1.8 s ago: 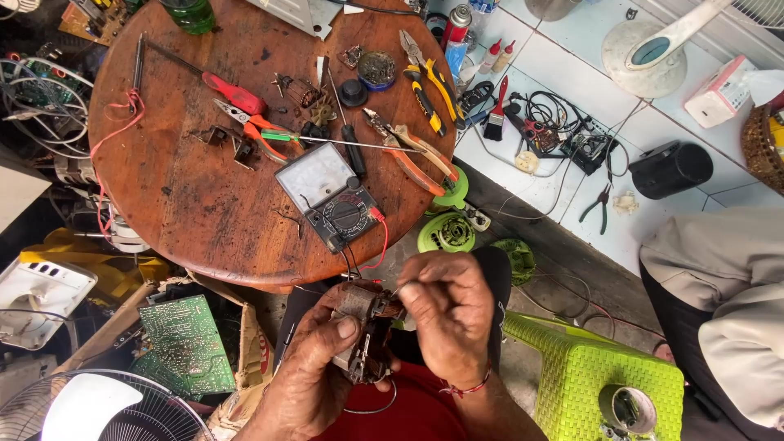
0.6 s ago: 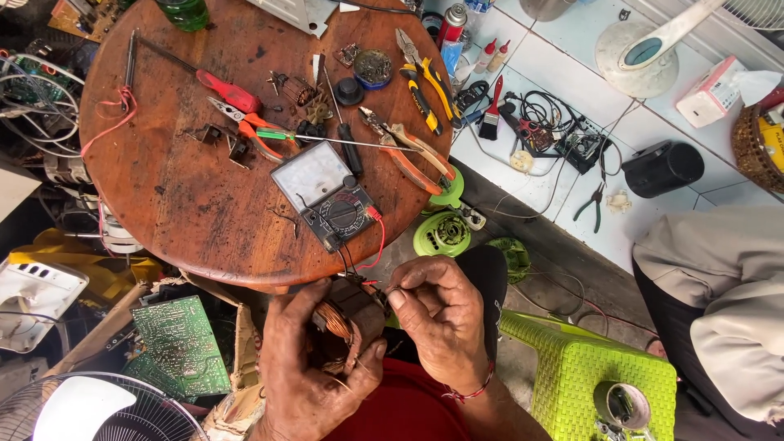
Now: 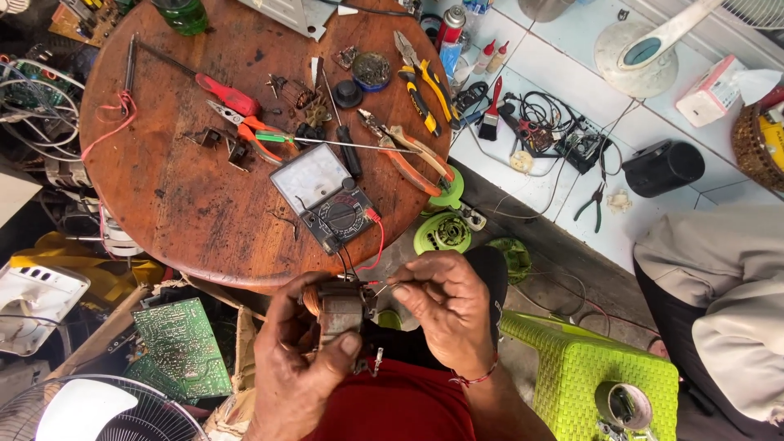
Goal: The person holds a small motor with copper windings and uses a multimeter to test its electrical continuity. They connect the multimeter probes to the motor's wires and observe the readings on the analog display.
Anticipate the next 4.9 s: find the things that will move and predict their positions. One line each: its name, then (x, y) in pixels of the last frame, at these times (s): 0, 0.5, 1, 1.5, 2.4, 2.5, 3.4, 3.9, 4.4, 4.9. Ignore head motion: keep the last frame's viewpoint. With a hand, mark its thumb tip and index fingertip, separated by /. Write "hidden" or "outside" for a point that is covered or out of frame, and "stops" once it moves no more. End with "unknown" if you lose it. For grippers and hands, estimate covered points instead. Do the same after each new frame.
small motor stator with copper windings: (339, 318) (344, 328) (351, 336) (354, 350) (352, 348) (345, 345) (331, 329) (337, 330) (328, 322) (332, 322)
left hand: (355, 338)/(327, 280) (342, 332)/(350, 290) (342, 329)/(360, 304) (334, 326)/(373, 324) (337, 339)/(369, 316) (334, 340)/(360, 308) (356, 347)/(315, 288) (372, 353)/(312, 296) (342, 337)/(316, 283) (349, 340)/(323, 287)
right hand: (396, 292)/(412, 270) (388, 300)/(398, 273) (392, 302)/(403, 287) (403, 294)/(413, 271) (436, 278)/(456, 271) (457, 272)/(480, 264) (390, 297)/(397, 285) (400, 291)/(418, 287) (384, 292)/(382, 284) (382, 295)/(382, 286)

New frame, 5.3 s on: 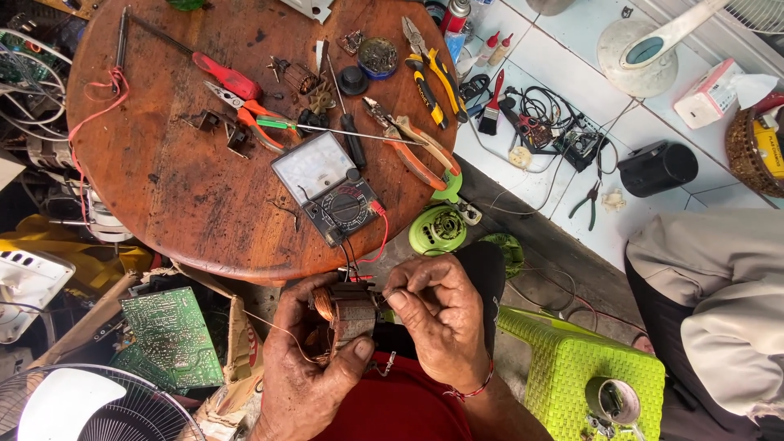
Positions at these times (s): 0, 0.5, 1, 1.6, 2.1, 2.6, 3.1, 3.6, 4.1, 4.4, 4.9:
small motor stator with copper windings: (344, 321) (340, 328) (350, 335) (357, 345) (351, 345) (352, 347) (353, 346) (355, 357) (335, 319) stops
left hand: (367, 339)/(339, 281) (338, 333)/(330, 309) (337, 330)/(358, 298) (340, 330)/(371, 315) (327, 312)/(378, 330) (328, 316)/(382, 332) (330, 314)/(381, 327) (331, 329)/(381, 339) (352, 341)/(324, 281) (356, 346)/(322, 283) (358, 344)/(322, 282)
right hand: (397, 295)/(414, 289) (410, 284)/(429, 259) (390, 299)/(403, 264) (434, 278)/(455, 265) (388, 301)/(400, 265) (387, 303)/(400, 266) (387, 305)/(398, 268) (456, 267)/(481, 251) (399, 290)/(395, 283) stops

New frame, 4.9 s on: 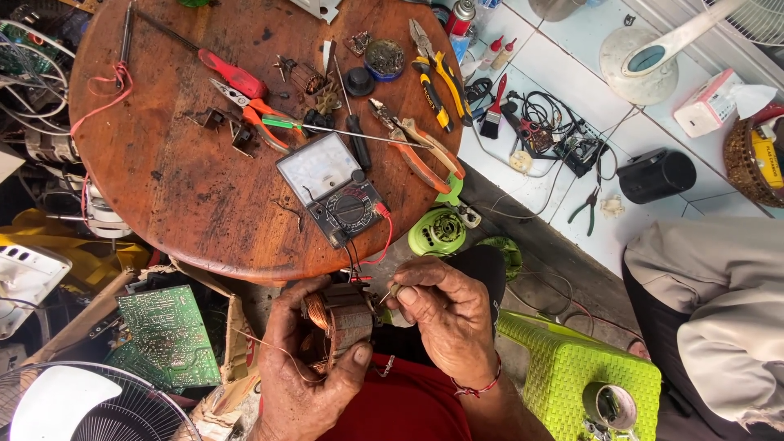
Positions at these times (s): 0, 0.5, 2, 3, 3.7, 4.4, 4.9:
small motor stator with copper windings: (339, 323) (338, 323) (335, 319) (336, 322) (345, 325) (360, 316) (344, 309)
left hand: (362, 346)/(326, 283) (361, 342)/(321, 283) (358, 339)/(318, 281) (363, 343)/(317, 281) (377, 350)/(320, 285) (391, 345)/(335, 281) (358, 326)/(331, 272)
right hand: (404, 292)/(400, 283) (405, 287)/(401, 277) (397, 288)/(392, 280) (396, 289)/(391, 280) (401, 289)/(398, 274) (411, 285)/(428, 278) (402, 284)/(414, 260)

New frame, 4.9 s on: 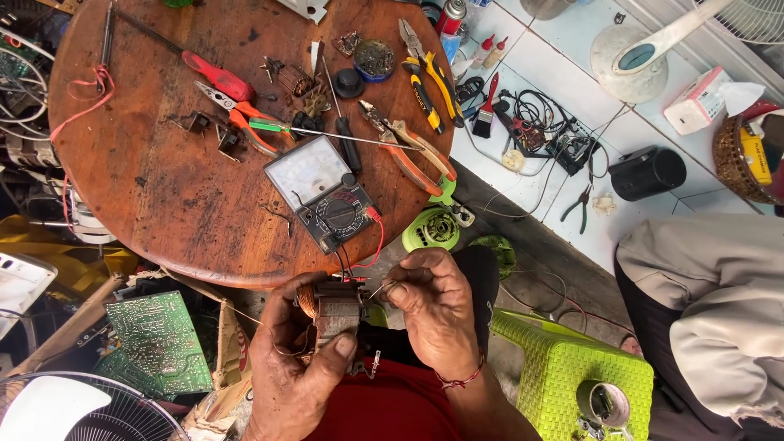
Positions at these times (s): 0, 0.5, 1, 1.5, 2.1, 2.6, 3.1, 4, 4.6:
small motor stator with copper windings: (333, 318) (336, 315) (352, 314) (350, 329) (352, 337) (357, 343) (359, 344) (359, 345) (366, 346)
left hand: (348, 337)/(320, 280) (353, 335)/(323, 278) (372, 335)/(339, 275) (343, 327)/(357, 294) (347, 332)/(358, 295) (339, 328)/(368, 310) (334, 318)/(372, 308) (333, 320)/(371, 320) (343, 318)/(378, 319)
right hand: (393, 292)/(405, 266) (390, 292)/(403, 268) (401, 289)/(417, 273) (400, 296)/(419, 269) (397, 303)/(415, 274) (478, 275)/(495, 261) (398, 301)/(414, 275) (393, 303)/(407, 275) (472, 267)/(491, 253)

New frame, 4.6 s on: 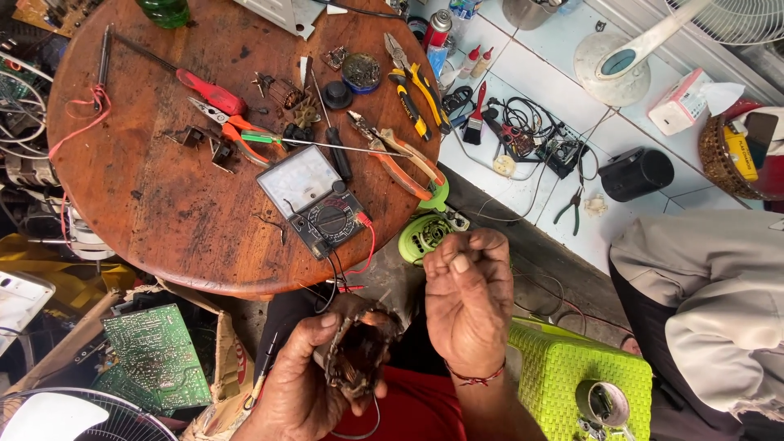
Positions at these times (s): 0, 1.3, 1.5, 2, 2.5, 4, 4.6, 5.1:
small motor stator with copper windings: (359, 347) (332, 325) (335, 328) (326, 324) (332, 324) (344, 338) (343, 341) (358, 345)
left hand: (335, 319)/(370, 320) (357, 344)/(317, 282) (366, 350)/(314, 285) (352, 342)/(304, 287) (340, 333)/(327, 282) (321, 320)/(357, 309) (321, 324)/(356, 305) (336, 320)/(370, 316)
right hand: (456, 264)/(473, 251) (389, 296)/(391, 286) (384, 299)/(396, 285) (425, 276)/(440, 260) (385, 295)/(399, 278) (382, 296)/(404, 284) (378, 296)/(397, 286) (389, 292)/(412, 290)

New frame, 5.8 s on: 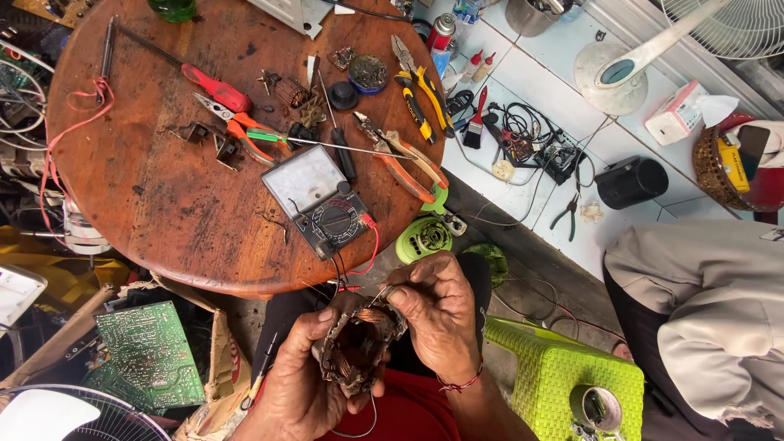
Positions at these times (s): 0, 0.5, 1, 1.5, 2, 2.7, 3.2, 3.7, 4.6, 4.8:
small motor stator with copper windings: (359, 344) (358, 345) (364, 347) (335, 321) (329, 321) (343, 322) (224, 267) (185, 220) (182, 200) (170, 195)
left hand: (332, 318)/(370, 317) (330, 317)/(371, 321) (344, 323)/(370, 316) (348, 341)/(326, 287) (352, 341)/(319, 282) (369, 341)/(327, 280) (251, 283)/(203, 239) (211, 237)/(191, 184) (198, 225)/(173, 167) (181, 229)/(137, 175)
right hand: (392, 294)/(416, 281) (390, 297)/(412, 282) (394, 297)/(421, 294) (402, 289)/(417, 274) (389, 292)/(399, 277) (397, 291)/(415, 285) (346, 262)/(353, 248) (245, 173)/(245, 171) (248, 191)/(244, 184) (245, 186)/(237, 175)

